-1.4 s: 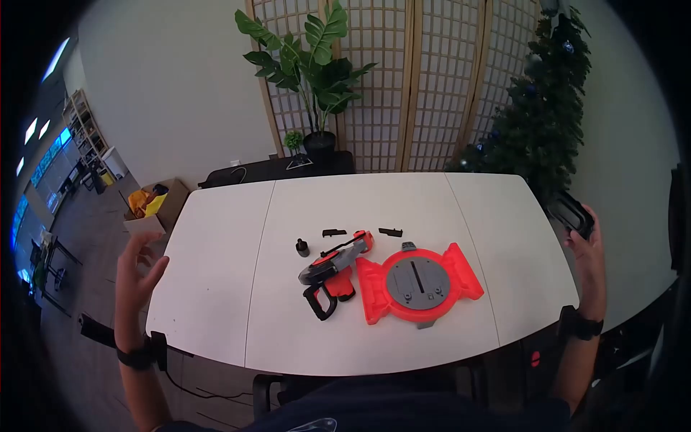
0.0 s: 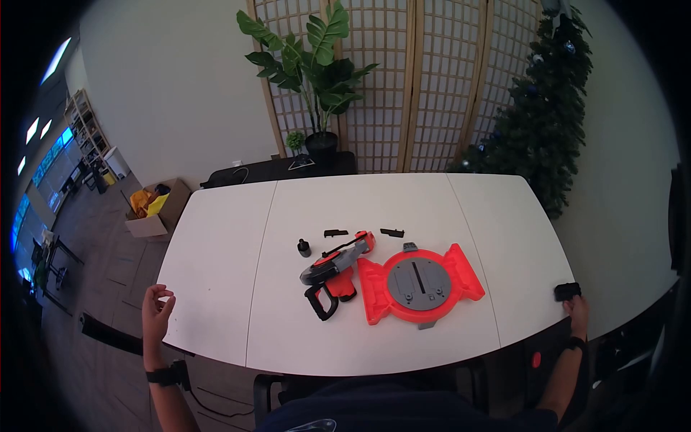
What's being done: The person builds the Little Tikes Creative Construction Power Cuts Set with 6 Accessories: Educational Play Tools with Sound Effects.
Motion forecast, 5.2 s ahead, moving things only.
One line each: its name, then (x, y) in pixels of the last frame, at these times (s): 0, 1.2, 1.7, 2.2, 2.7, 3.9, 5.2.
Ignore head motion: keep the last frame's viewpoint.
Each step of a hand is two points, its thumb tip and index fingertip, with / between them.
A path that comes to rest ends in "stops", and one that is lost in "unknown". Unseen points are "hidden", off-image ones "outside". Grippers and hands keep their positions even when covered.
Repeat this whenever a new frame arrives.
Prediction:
black plastic bolt knob: (304, 248) (304, 248) (304, 248) (304, 248) (301, 241) (299, 231) (299, 231)
orange and gray toy saw head: (337, 270) (337, 270) (337, 270) (337, 270) (337, 270) (337, 270) (336, 244)
left hand: (171, 296)/(164, 285) (200, 276)/(194, 265) (253, 256)/(247, 242) (296, 253)/(299, 228) (304, 246)/(304, 235) (328, 284)/(329, 254) (324, 249)/(326, 227)
right hand: (575, 291)/(572, 291) (534, 253)/(537, 244) (469, 287)/(468, 268) (467, 283)/(464, 270) (465, 282)/(463, 270) (447, 295)/(438, 263) (450, 320)/(426, 277)

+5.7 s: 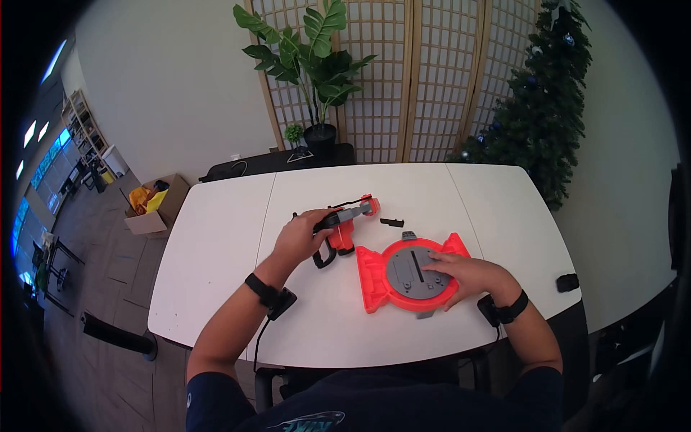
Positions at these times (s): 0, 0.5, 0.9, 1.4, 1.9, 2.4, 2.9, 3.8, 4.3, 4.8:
orange and gray toy saw head: (339, 225) (339, 220) (339, 220) (339, 220) (339, 220) (339, 220) (339, 220) (339, 220) (334, 219) (339, 210)
orange toy saw base with gray disc: (417, 273) (415, 273) (416, 274) (414, 273) (416, 265) (396, 255) (397, 262) (416, 256) (411, 269) (392, 273)
left hand: (330, 229)/(329, 209) (318, 251)/(339, 244) (330, 272)/(352, 265) (350, 283)/(357, 270) (342, 267)/(348, 250) (327, 240)/(332, 231) (336, 248)/(339, 245) (318, 244)/(313, 250) (310, 227)/(318, 235) (307, 220)/(318, 227)
right hand: (448, 310)/(425, 266) (450, 277)/(440, 256) (463, 276)/(448, 256) (468, 282)/(452, 265) (474, 273)/(464, 257) (457, 243)/(445, 234) (445, 242)/(438, 239) (461, 235)/(453, 238) (453, 244)/(444, 248) (435, 251)/(426, 256)

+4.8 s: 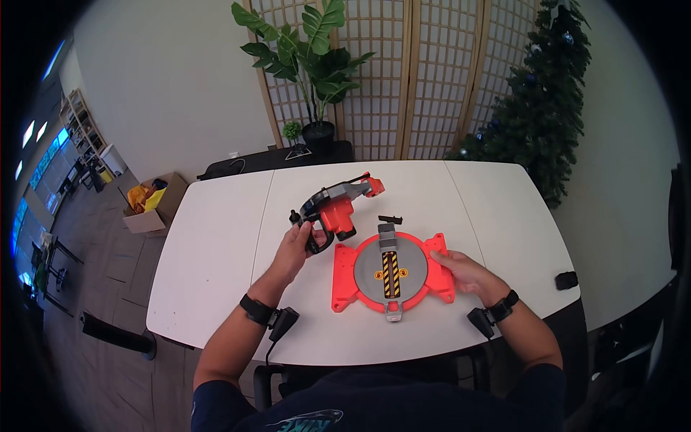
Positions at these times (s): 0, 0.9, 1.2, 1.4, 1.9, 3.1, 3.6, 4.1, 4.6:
orange and gray toy saw head: (336, 207) (350, 217) (369, 239) (373, 241) (414, 198) (428, 204) stops
orange toy saw base with gray disc: (390, 271) (375, 273) (375, 273) (375, 273) (374, 273) (361, 258) stops
left hand: (305, 218)/(316, 224) (309, 218)/(321, 233) (324, 227)/(337, 246) (329, 230)/(339, 249) (345, 301)/(336, 245) (340, 287)/(338, 233) stops
right hand: (433, 249)/(424, 253) (410, 254)/(427, 200) (406, 239)/(408, 196) (405, 242)/(401, 213) (435, 204)/(437, 189) (440, 217)/(443, 192) (399, 219)/(398, 209) (397, 219)/(391, 215) (394, 212)/(391, 211)

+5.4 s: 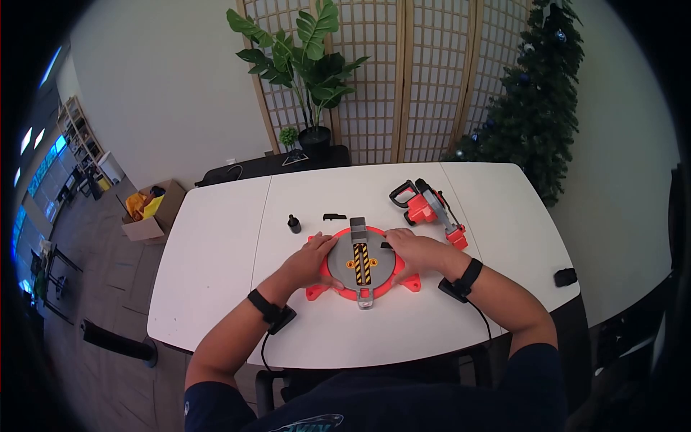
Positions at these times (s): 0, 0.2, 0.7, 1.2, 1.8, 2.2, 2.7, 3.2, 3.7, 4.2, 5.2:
black plastic fence piece: (390, 245) (390, 245) (390, 243) hidden hidden hidden (389, 244) (389, 245) (402, 215) (391, 235) (390, 245)

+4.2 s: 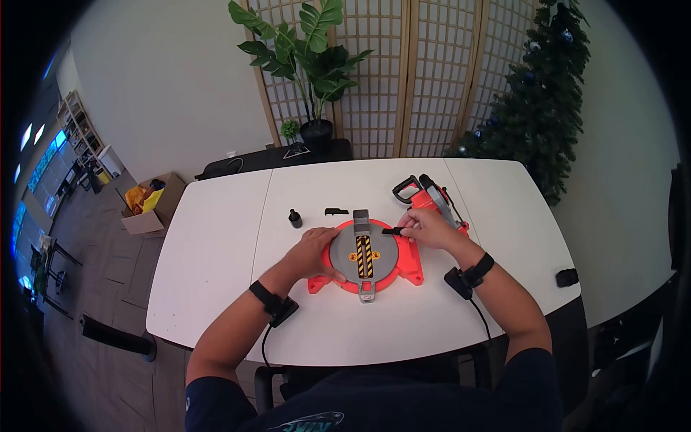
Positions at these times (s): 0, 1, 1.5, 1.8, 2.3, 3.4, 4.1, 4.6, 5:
black plastic fence piece: (336, 212) (336, 212) (336, 212) (336, 212) (337, 211) (334, 214) (331, 200) (333, 223) (333, 235)

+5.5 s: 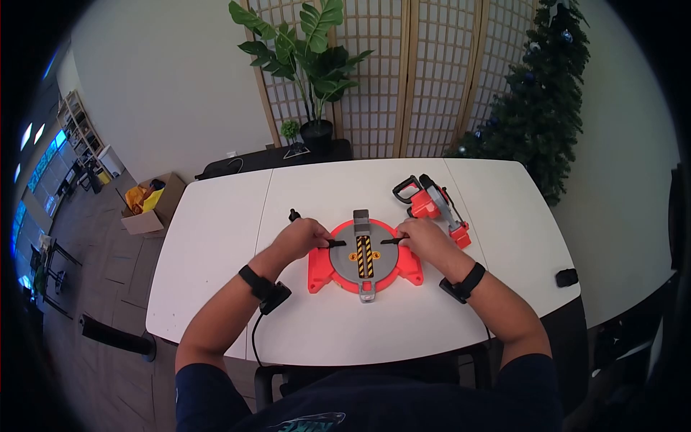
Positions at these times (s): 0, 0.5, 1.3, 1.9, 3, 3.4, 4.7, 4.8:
orange and gray toy saw head: (429, 201) (429, 201) (429, 201) (429, 201) (417, 194) (388, 218) (349, 202) (351, 204)
left hand: (324, 242)/(331, 237) (325, 245)/(330, 238) (324, 247)/(326, 240) (307, 244)/(323, 241) (304, 235)/(307, 239) (340, 213)/(337, 211) (307, 191)/(308, 212) (309, 190)/(310, 212)

